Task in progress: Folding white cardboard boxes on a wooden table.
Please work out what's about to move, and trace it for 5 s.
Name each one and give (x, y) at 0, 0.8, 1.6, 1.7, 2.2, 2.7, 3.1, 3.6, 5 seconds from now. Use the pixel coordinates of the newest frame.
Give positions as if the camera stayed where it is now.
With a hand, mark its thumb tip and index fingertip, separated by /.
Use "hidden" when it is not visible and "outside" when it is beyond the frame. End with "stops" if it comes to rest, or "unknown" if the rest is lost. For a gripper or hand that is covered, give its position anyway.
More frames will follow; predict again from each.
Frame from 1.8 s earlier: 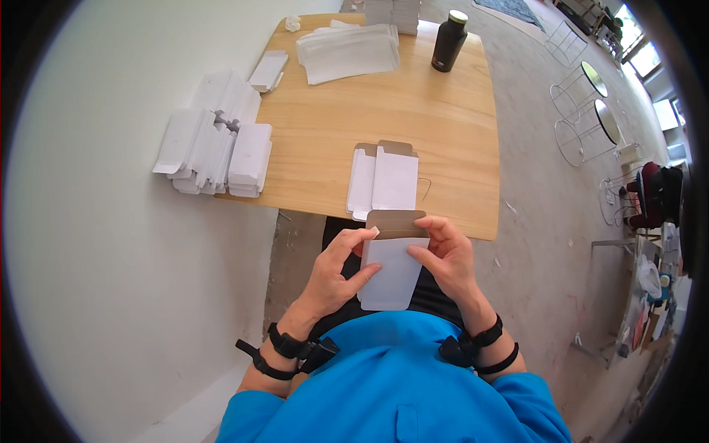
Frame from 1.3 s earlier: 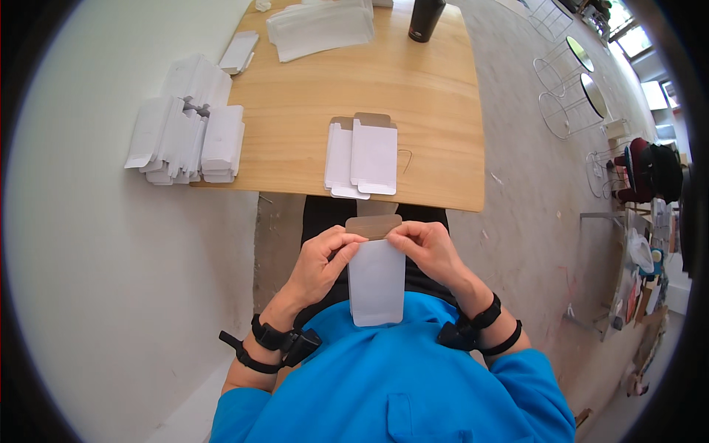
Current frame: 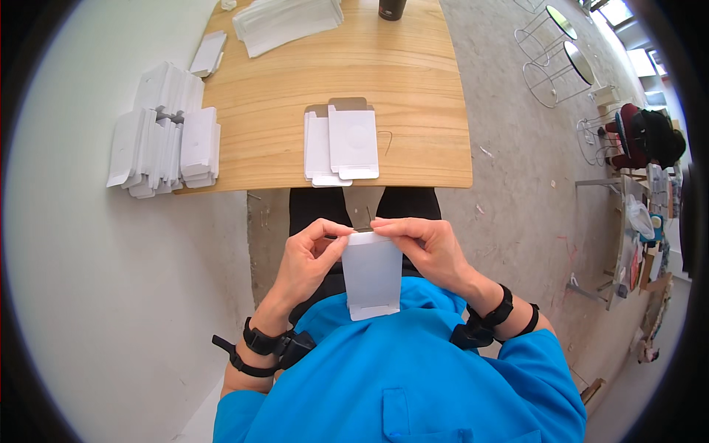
white cardboard box: (372, 275) (371, 271) (194, 147) (186, 160) stops
white cardboard box: (353, 140) (353, 140) (353, 140) (353, 140) (350, 132) (346, 181) (348, 219) (343, 207) (355, 230)
left hand: (347, 239)/(351, 234) (353, 249)/(360, 239) (227, 228)/(208, 210) (236, 235)/(216, 218) (248, 183)/(244, 169) (329, 178)/(332, 169) (347, 207)/(349, 194) (366, 239)/(316, 181) (341, 226)/(308, 185)
right hand: (393, 235)/(378, 230) (395, 244)/(388, 236) (215, 149)/(224, 140) (208, 159)/(217, 148) (329, 147)/(364, 124) (363, 183)/(370, 166) (364, 205)/(375, 182) (357, 189)/(370, 181) (375, 214)/(389, 173)

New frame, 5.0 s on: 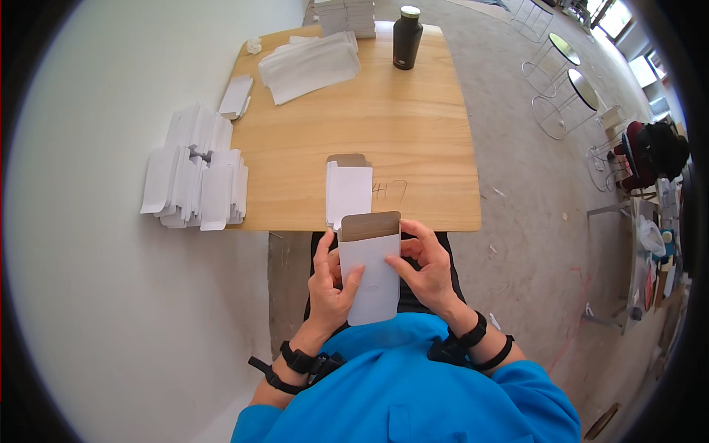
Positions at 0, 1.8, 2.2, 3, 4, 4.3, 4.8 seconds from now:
white cardboard box: (371, 271) (376, 311) (375, 311) (374, 309) (216, 188) (216, 190) (212, 185)
left hand: (359, 268)/(331, 230) (355, 279)/(361, 269) (359, 289)/(363, 274) (354, 284)/(361, 277) (204, 233)/(220, 232) (194, 218)/(217, 210) (286, 263)/(293, 260)
right hand: (390, 258)/(402, 221) (393, 273)/(391, 274) (396, 285)/(390, 276) (393, 286)/(388, 274) (282, 178)/(292, 164) (225, 157)/(235, 159) (362, 190)/(388, 173)

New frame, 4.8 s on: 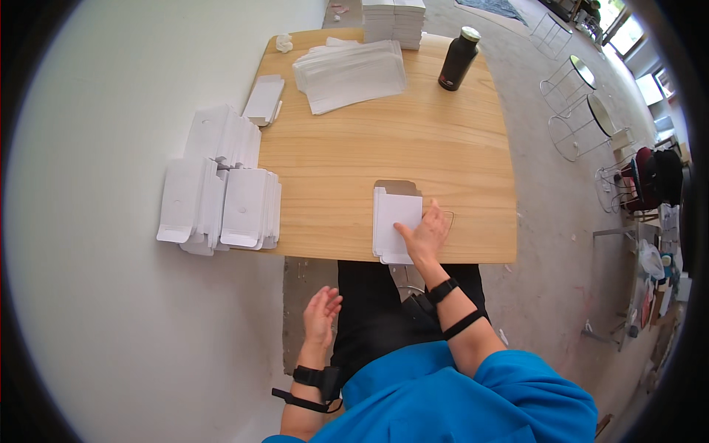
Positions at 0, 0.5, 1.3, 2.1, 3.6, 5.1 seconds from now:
white cardboard box: (399, 223) (413, 254) (417, 290) (439, 285) (439, 307) (429, 332)
left hand: (322, 290)/(326, 285) (390, 258)/(377, 241) (415, 307)/(393, 270) (431, 294)/(415, 269) (422, 300)/(408, 269) (415, 304)/(413, 291)
right hand: (404, 217)/(434, 201) (424, 241)/(426, 232) (422, 273)/(433, 265) (462, 270)/(456, 269) (455, 275)/(455, 261) (450, 289)/(442, 285)

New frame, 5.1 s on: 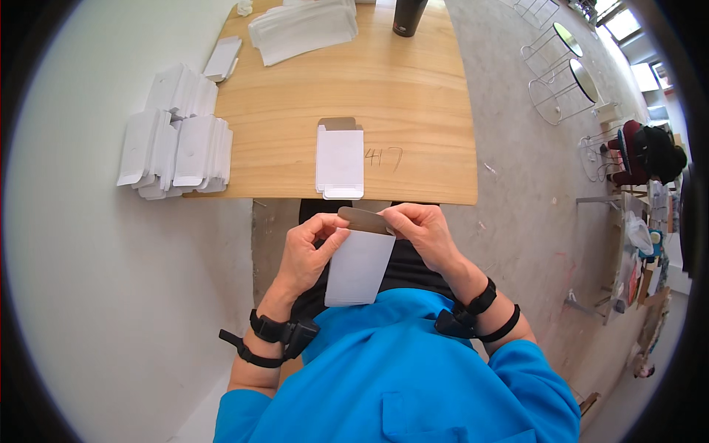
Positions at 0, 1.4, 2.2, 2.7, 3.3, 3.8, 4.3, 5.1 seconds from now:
white cardboard box: (359, 261) (343, 283) (207, 155) (189, 154) stops
white cardboard box: (340, 158) (340, 158) (340, 158) (341, 157) (341, 162) (364, 207) (362, 213) (357, 192)
left hand: (345, 232)/(345, 220) (330, 256)/(333, 249) (212, 222)/(194, 207) (206, 220)/(193, 219) (303, 196)/(284, 177) (341, 217)/(342, 205) (370, 249)/(335, 191) (381, 229)/(319, 173)
right hand: (386, 216)/(379, 215) (362, 257)/(357, 245) (219, 150)/(235, 147) (339, 166)/(368, 145) (354, 166)/(363, 166) (371, 201)/(383, 174) (367, 191)/(382, 196) (378, 211)/(367, 197)

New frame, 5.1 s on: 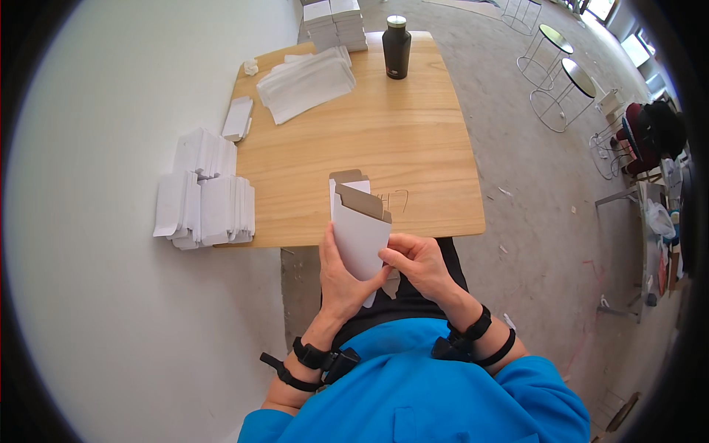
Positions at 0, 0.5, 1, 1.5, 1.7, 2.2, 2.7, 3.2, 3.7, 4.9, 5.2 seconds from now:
white cardboard box: (361, 238) (372, 233) (367, 252) (365, 241) (374, 249) (366, 250) (372, 252) (374, 264) (378, 282) (381, 327) (381, 329)
left hand: (389, 268)/(329, 223) (377, 261)/(332, 220) (372, 275)/(354, 230) (382, 260)/(353, 229) (377, 258)/(355, 229) (350, 240)/(354, 235) (356, 254)/(358, 239) (364, 275)/(337, 239) (370, 283)/(357, 258) (361, 298)/(364, 284) (360, 301)/(362, 290)
right hand: (382, 252)/(373, 241) (384, 245)/(401, 217) (376, 261)/(384, 244) (383, 253)/(378, 241) (395, 242)/(390, 237) (391, 258)/(386, 258) (393, 257)/(396, 244) (395, 258)/(405, 226) (400, 272)/(399, 247) (398, 289)/(391, 285) (394, 294)/(392, 294)

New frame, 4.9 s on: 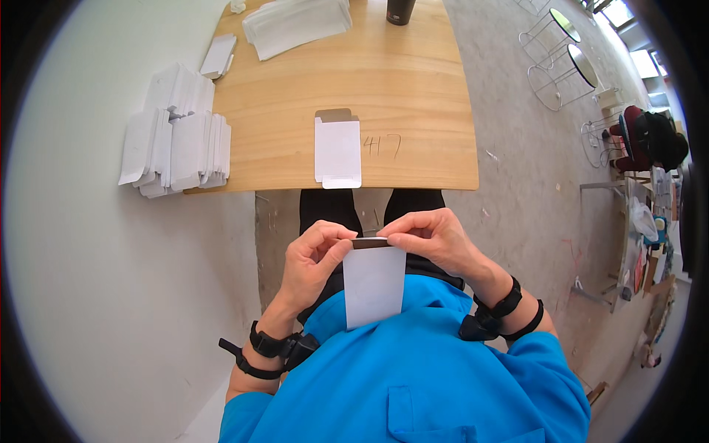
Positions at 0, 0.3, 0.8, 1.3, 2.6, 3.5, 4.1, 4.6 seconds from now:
white cardboard box: (373, 281) (372, 284) (373, 288) (370, 287) (182, 147) stops
white cardboard box: (338, 148) (338, 148) (338, 148) (338, 148) (338, 148) (350, 182) (361, 198) (360, 190)
left hand: (350, 247)/(355, 232) (350, 251)/(352, 238) (350, 257)/(353, 247) (347, 267)/(351, 255) (222, 187)/(195, 163) (336, 171)/(330, 166) (346, 197)/(340, 181) (381, 232)/(324, 170)
right hand: (393, 239)/(384, 234) (388, 245)/(385, 244) (390, 248)/(383, 246) (389, 265)/(382, 247) (261, 141)/(275, 124) (365, 175)/(377, 160) (373, 196)/(383, 181) (367, 179)/(379, 167)

